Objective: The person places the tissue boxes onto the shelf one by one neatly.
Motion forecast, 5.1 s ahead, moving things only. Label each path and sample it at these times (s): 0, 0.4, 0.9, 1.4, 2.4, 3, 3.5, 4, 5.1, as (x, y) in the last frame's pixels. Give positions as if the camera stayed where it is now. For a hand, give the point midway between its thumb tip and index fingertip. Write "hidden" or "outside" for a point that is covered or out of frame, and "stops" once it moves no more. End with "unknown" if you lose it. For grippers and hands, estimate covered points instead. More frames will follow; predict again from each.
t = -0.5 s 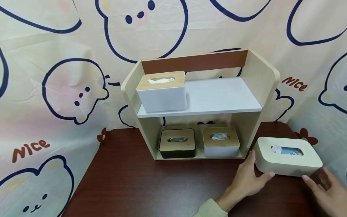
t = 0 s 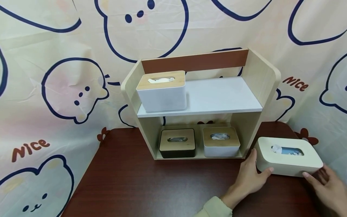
cream rounded tissue box: (288, 156) (288, 157) (290, 163) (294, 168) (269, 167) (234, 156) (216, 152) (210, 149) (216, 143)
left hand: (259, 157) (262, 158) (262, 161) (261, 163) (237, 165) (205, 160) (187, 158) (181, 156) (184, 149)
right hand: (311, 166) (311, 167) (315, 172) (320, 176) (301, 177) (258, 161) (238, 156) (231, 154) (239, 149)

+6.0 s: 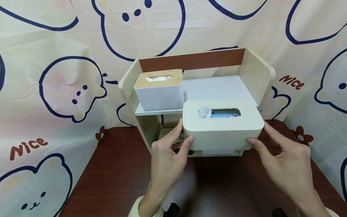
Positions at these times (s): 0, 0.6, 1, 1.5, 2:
cream rounded tissue box: (223, 124) (227, 108) (226, 94) (224, 85) (222, 84)
left hand: (185, 127) (186, 113) (188, 97) (189, 87) (190, 86)
right hand: (250, 130) (255, 113) (253, 96) (248, 84) (246, 83)

